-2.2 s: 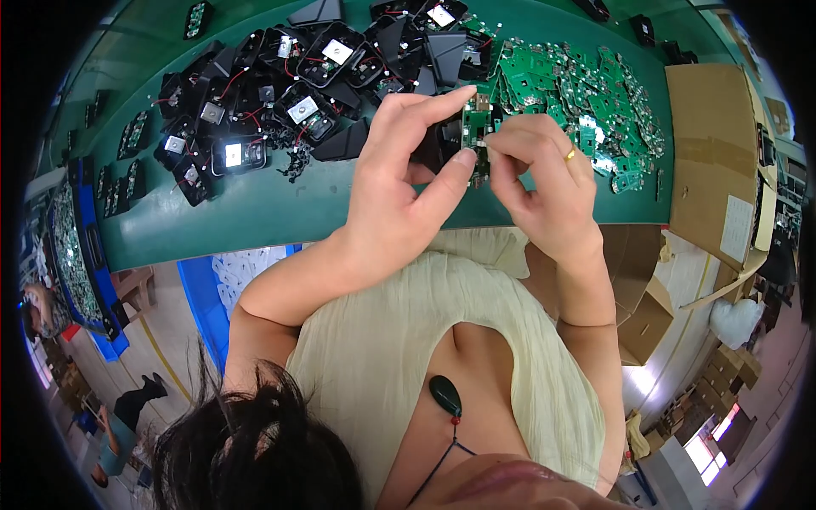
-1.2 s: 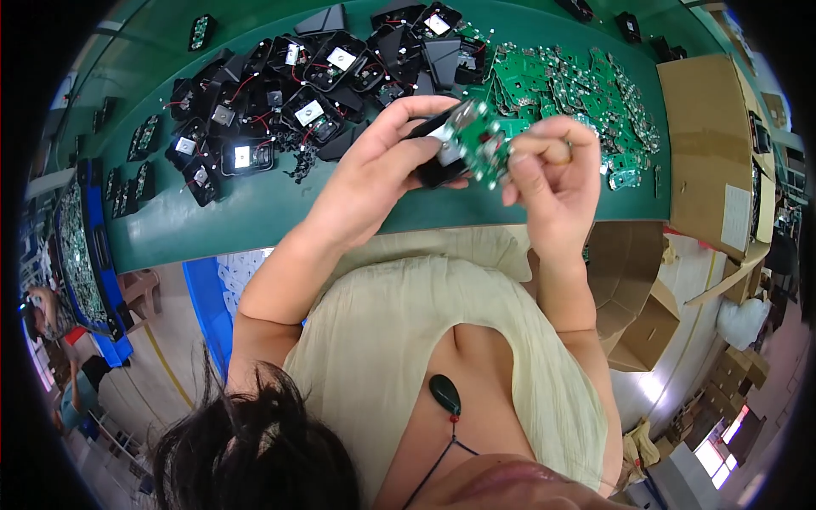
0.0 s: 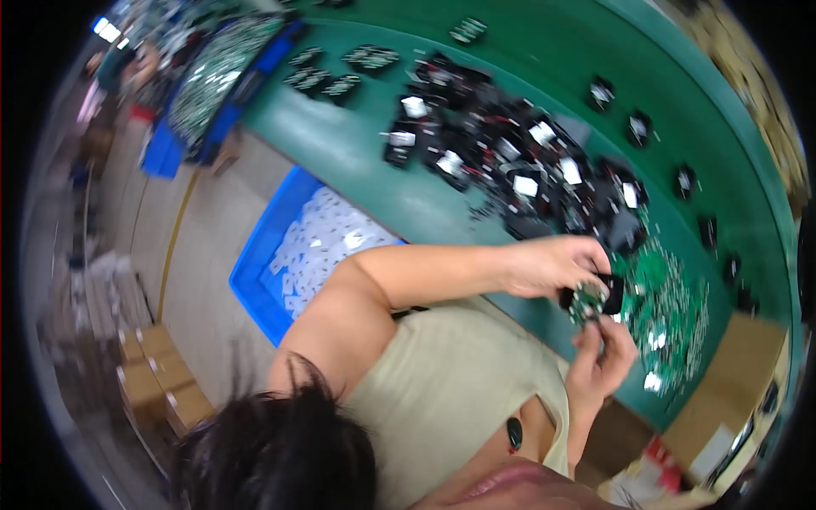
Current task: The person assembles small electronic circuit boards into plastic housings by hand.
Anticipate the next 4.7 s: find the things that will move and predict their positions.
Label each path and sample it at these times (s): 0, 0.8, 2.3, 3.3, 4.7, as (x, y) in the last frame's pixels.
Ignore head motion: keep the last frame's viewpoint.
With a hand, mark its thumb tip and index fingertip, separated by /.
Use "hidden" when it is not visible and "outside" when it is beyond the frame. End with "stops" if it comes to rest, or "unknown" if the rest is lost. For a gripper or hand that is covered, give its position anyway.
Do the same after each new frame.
black plastic housing: (599, 293) (599, 263) (605, 270) (607, 264) (545, 36)
green circuit board: (587, 303) (589, 282) (605, 271) (609, 263) (545, 36)
left hand: (602, 289)/(608, 274) (597, 274)/(601, 257) (598, 273)/(607, 247) (603, 268)/(613, 239) (542, 34)/(535, 44)
right hand: (588, 326)/(600, 318) (594, 294)/(598, 282) (604, 289)/(617, 279) (604, 274)/(634, 246) (632, 121)/(628, 112)

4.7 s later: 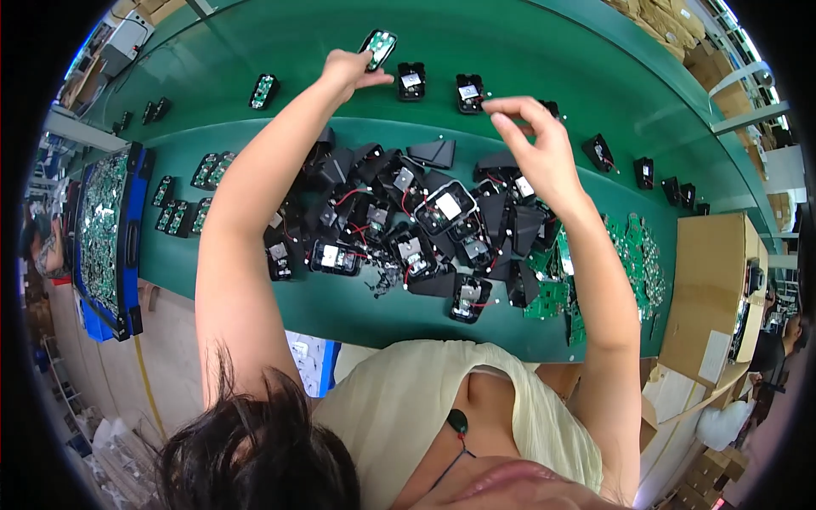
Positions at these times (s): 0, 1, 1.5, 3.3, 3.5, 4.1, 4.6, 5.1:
black plastic housing: (379, 50) (346, 64) stops
green circuit board: (380, 48) (346, 62) stops
black plastic housing: (411, 82) (416, 99) (486, 308) (508, 294) (506, 292) (520, 287) (498, 291) (508, 299)
green circuit board: hidden hidden (567, 248) (542, 304) (531, 292) (540, 282) (515, 303) (525, 305)
left hand: (375, 50)/(372, 63) (424, 91)/(417, 90) (489, 296)/(501, 284) (519, 282)/(516, 273) (522, 293)/(525, 273) (540, 298)/(530, 264) (512, 296)/(521, 288) (524, 302)/(525, 295)
right hand: (499, 118)/(492, 107) (607, 255)/(611, 248) (553, 250)/(571, 239) (566, 317)/(557, 317) (554, 303)/(547, 305) (550, 292)/(554, 282) (539, 296)/(543, 295) (536, 308)/(545, 309)

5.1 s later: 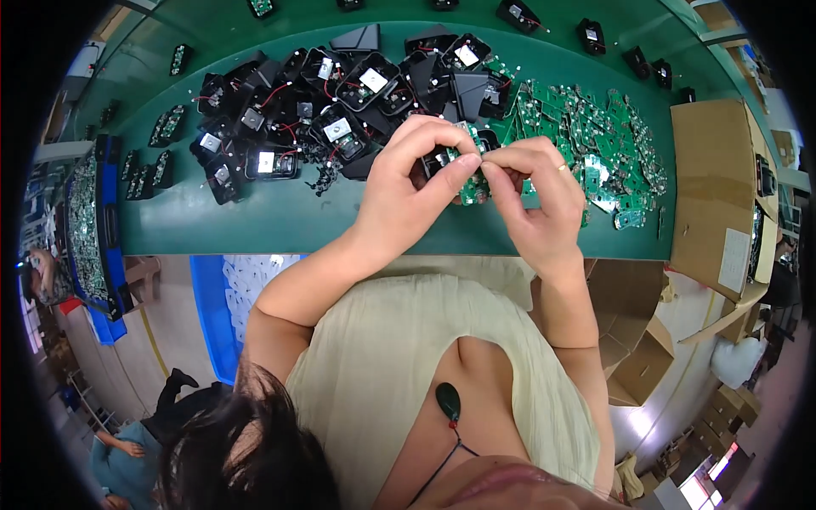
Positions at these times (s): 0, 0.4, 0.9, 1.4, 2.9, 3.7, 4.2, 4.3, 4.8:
black plastic housing: (446, 159) (448, 158) (444, 162) (451, 164) (442, 209) (447, 174) (456, 180) (456, 179) (433, 157)
green circuit board: (472, 166) (475, 164) (473, 161) (477, 158) (449, 199) (452, 205) (461, 182) (461, 180) (433, 155)
left hand: (470, 163)/(470, 153) (469, 174)/(478, 140) (462, 173)/(467, 128) (464, 173)/(471, 125) (437, 199)/(465, 167) (460, 180)/(474, 149) (434, 157)/(462, 136) (436, 160)/(461, 137) (441, 154)/(443, 114)
right hand: (489, 170)/(496, 165) (500, 166)/(507, 158) (498, 174)/(501, 164) (495, 176)/(499, 162) (467, 233)/(438, 194) (490, 226)/(476, 198) (483, 189)/(483, 175) (481, 189)/(478, 174) (454, 175)/(468, 116)

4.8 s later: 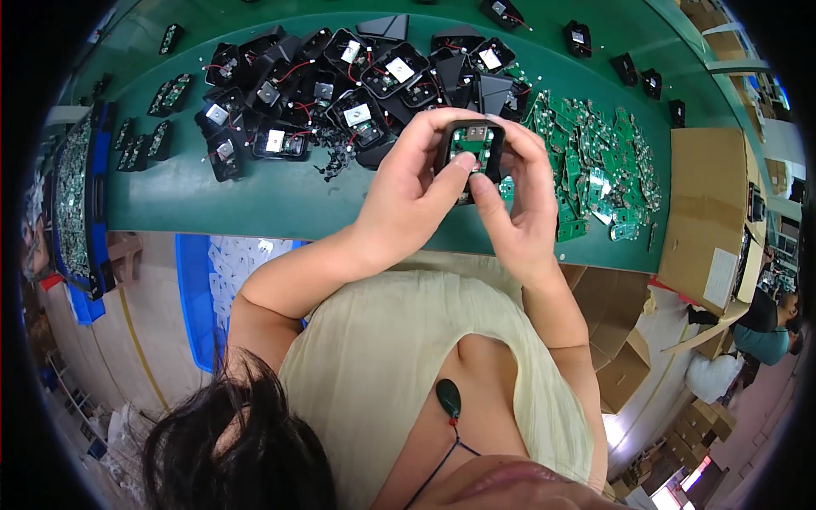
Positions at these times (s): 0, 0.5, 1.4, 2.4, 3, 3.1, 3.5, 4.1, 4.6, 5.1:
black plastic housing: (471, 156) outside hidden outside stops
green circuit board: (472, 153) outside hidden outside stops
black plastic housing: hidden hidden outside (465, 138) (484, 157) (485, 158) (484, 161) (478, 184) (466, 184) (462, 178)
green circuit board: hidden hidden hidden (557, 119) (544, 157) (538, 153) (529, 154) (503, 193) (495, 198) (490, 192)
left hand: (471, 153)/(476, 114) outside outside (461, 136)/(466, 118) (491, 171)/(489, 129) (493, 174)/(491, 131) (493, 176)/(490, 130) (500, 183)/(504, 154) (487, 174)/(507, 161) (488, 177)/(499, 164)
right hand: (478, 175)/(502, 120) (458, 52)/(472, 7) (508, 91)/(502, 76) (559, 104)/(565, 101) (577, 184)/(570, 182) (571, 182)/(562, 181) (560, 183)/(553, 181) (513, 187)/(535, 166) (517, 184)/(526, 177) (506, 193)/(517, 185)

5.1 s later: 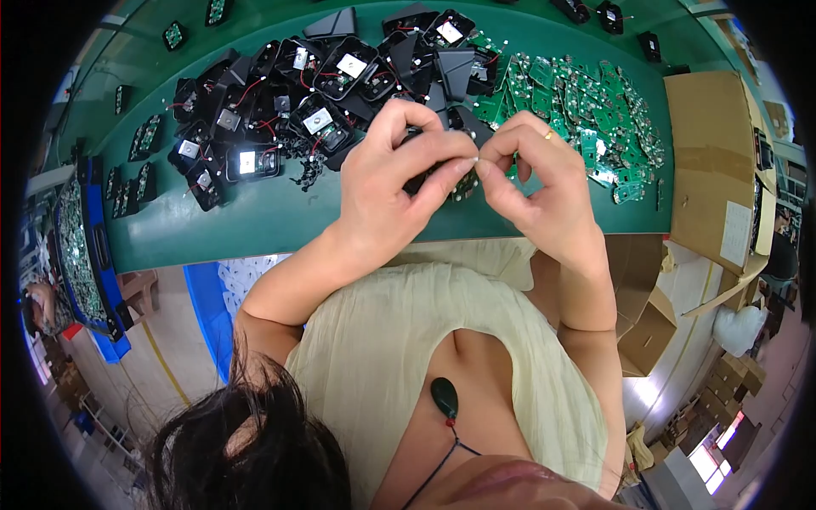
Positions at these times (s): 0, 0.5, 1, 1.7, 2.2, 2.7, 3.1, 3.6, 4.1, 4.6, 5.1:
black plastic housing: (431, 168) (434, 160) (415, 145) (415, 151) (416, 139) (414, 153) (410, 153) (410, 150) (410, 147) (414, 155) (414, 160)
green circuit board: (464, 178) (462, 184) (448, 148) (447, 142) (447, 133) (453, 132) (446, 130) (441, 117) (447, 112) (453, 117) (462, 120)
left hand: (460, 162)/(468, 147) (461, 150)/(461, 136) (438, 150)/(438, 108) (439, 157)/(435, 110) (444, 144)/(430, 88) (435, 153)/(426, 88) (446, 148)/(439, 121) unknown
right hand: (483, 176)/(493, 166) (479, 151)/(487, 142) (474, 163)/(475, 149) (471, 176)/(468, 155) (468, 156)/(471, 142) (474, 139)/(477, 133) (462, 136)/(468, 128) (452, 138)/(456, 126) (459, 132)/(464, 125) (459, 136)/(466, 131) (463, 144)/(468, 132)

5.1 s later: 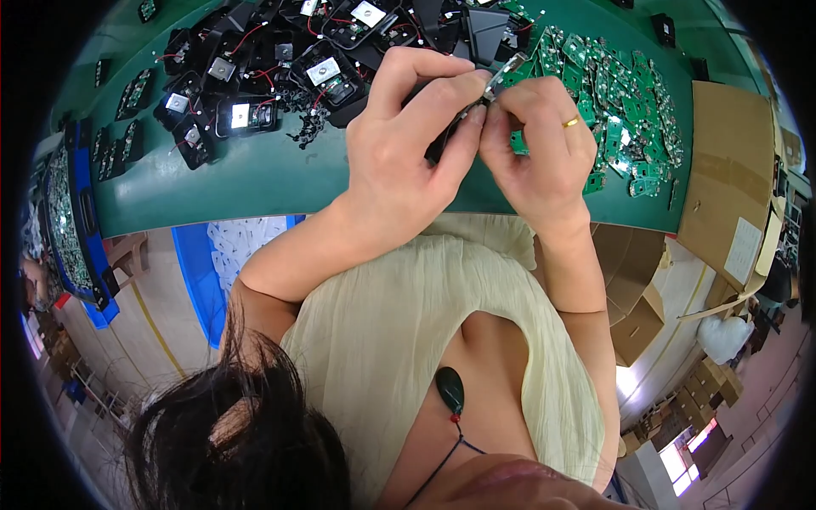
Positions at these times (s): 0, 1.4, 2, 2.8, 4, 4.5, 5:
black plastic housing: (436, 121) (447, 149) (457, 130) (467, 136) (458, 113) outside outside
green circuit board: (495, 84) (485, 140) (455, 173) (481, 125) (458, 113) outside outside
left hand: (470, 107)/(484, 83) (461, 150)/(467, 131) (459, 142)/(476, 118) (449, 134)/(464, 109) (456, 109)/(448, 63) outside outside
right hand: (490, 110)/(500, 98) (519, 115)/(515, 118) (487, 160)/(489, 155) (487, 133)/(498, 120) (471, 129)/(475, 67) outside outside

